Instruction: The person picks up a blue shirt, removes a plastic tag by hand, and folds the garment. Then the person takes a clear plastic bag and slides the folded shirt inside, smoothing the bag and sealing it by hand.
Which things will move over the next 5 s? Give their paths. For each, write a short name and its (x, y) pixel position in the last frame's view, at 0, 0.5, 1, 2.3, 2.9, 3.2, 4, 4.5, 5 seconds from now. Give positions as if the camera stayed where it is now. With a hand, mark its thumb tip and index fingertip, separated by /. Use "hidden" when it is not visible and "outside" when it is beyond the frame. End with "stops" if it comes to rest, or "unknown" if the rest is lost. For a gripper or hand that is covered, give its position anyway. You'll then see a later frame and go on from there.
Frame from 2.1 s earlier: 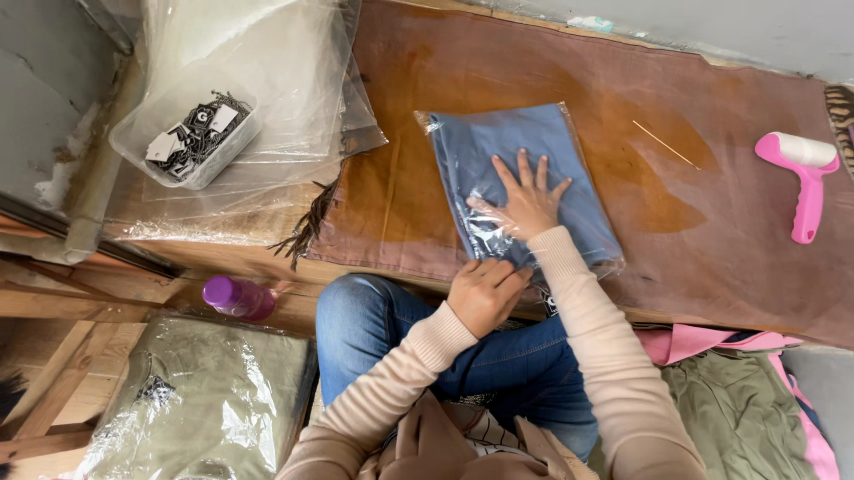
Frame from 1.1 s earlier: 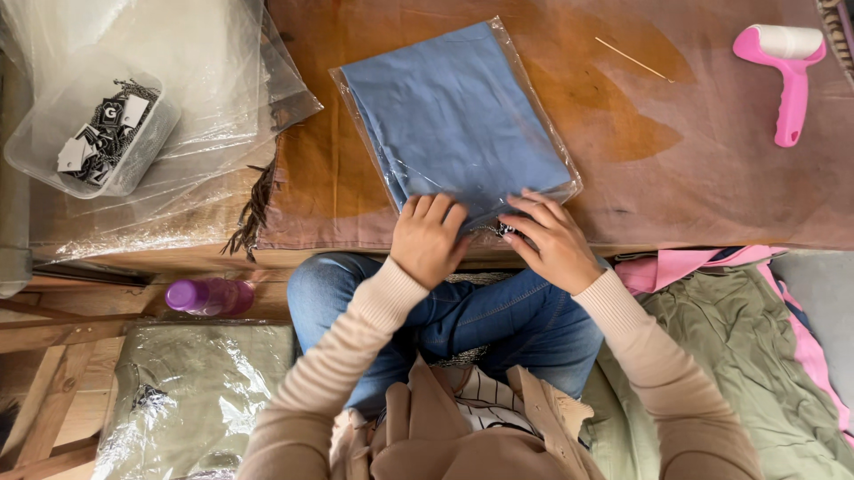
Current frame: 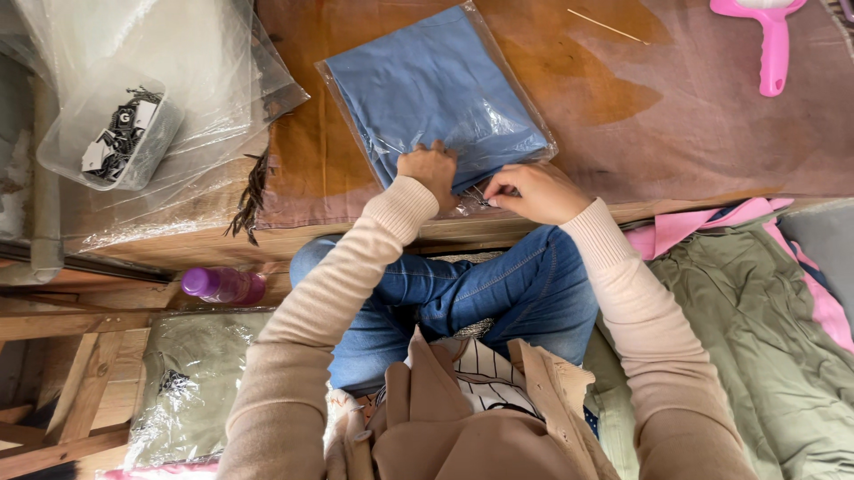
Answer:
folded blue shirt in clear plastic bag: (435, 104) (434, 102) (434, 105) (437, 104) (434, 109) (438, 108) (428, 120) (428, 89) (435, 83)
left hand: (457, 202)/(447, 164) (445, 190)/(445, 163) (445, 191)/(444, 162) (441, 218)/(446, 182) (421, 236)/(416, 224) (421, 238)/(412, 227) (408, 90)/(383, 56) (424, 113)/(407, 61) (431, 230)/(420, 203)
right hand: (494, 202)/(489, 200) (494, 187)/(491, 185) (491, 186)/(488, 177) (524, 187)/(529, 172) (523, 179)/(539, 166) (555, 192)/(573, 190) (431, 99)/(432, 56) (447, 105)/(448, 48) (529, 189)/(528, 169)

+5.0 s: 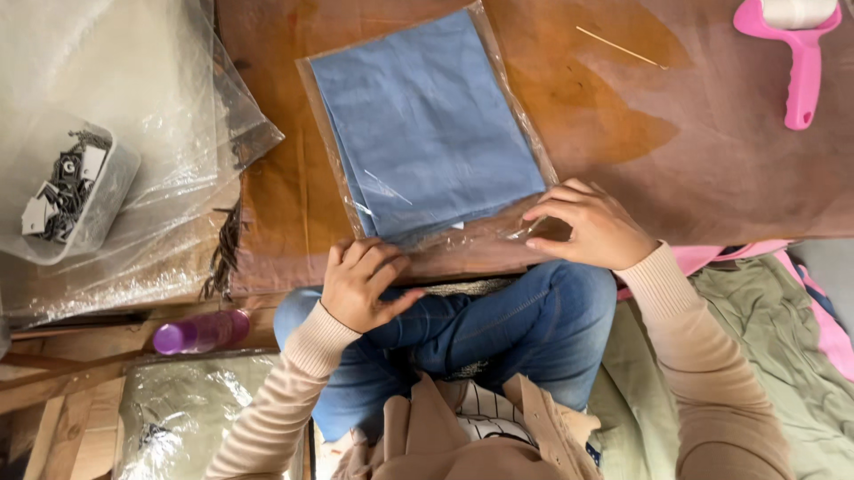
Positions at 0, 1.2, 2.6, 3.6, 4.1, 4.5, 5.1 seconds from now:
folded blue shirt in clear plastic bag: (424, 127) (428, 147) (423, 139) stops
left hand: (423, 294)/(411, 264) (385, 291)/(393, 285) (364, 245)/(359, 247) (358, 237)/(351, 239) (358, 237)/(352, 235) (353, 233)/(348, 235) (439, 247)/(440, 207)
right hand: (531, 244)/(530, 220) (563, 230)/(552, 227) (555, 189)/(552, 184) (543, 188)/(551, 170) (542, 186)/(555, 176) (539, 182)/(552, 179) (498, 190)/(501, 156)

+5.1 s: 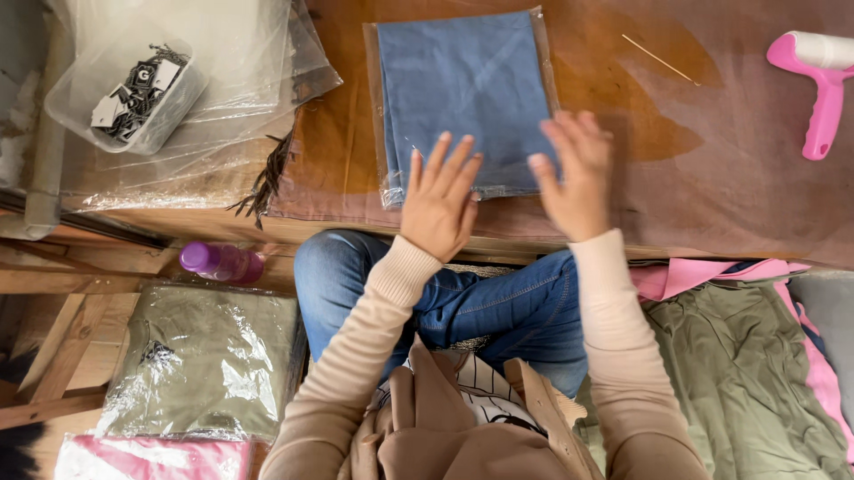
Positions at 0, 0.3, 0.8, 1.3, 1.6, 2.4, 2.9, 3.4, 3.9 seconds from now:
folded blue shirt in clear plastic bag: (463, 107) (463, 107) (463, 107) (463, 107) (463, 107) (463, 107) (463, 107) (491, 91) (548, 86)
left hand: (474, 194)/(482, 156) (459, 182)/(449, 142) (463, 173)/(443, 119) (466, 151)/(451, 107) (466, 107)/(453, 65) (499, 40)/(488, 3) (466, 151)/(449, 97) (463, 198)/(464, 167) (412, 92)/(415, 62)
right hand: (535, 154)/(544, 122) (492, 171)/(487, 136) (490, 173)/(495, 132) (468, 141)/(471, 106) (479, 93)/(484, 63) (516, 28)/outside (528, 126)/(535, 88) (560, 144)/(593, 100) (761, 28)/outside

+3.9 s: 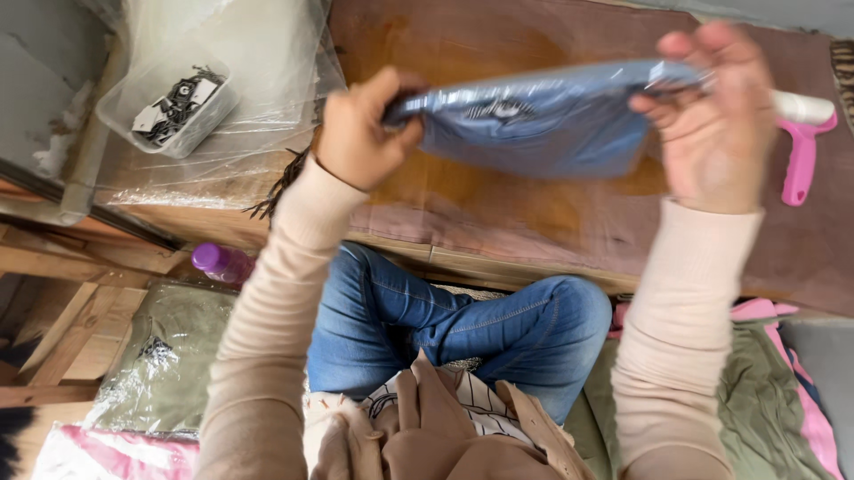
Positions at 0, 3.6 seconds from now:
folded blue shirt in clear plastic bag: (534, 120) outside
left hand: (420, 119)/(424, 94) outside

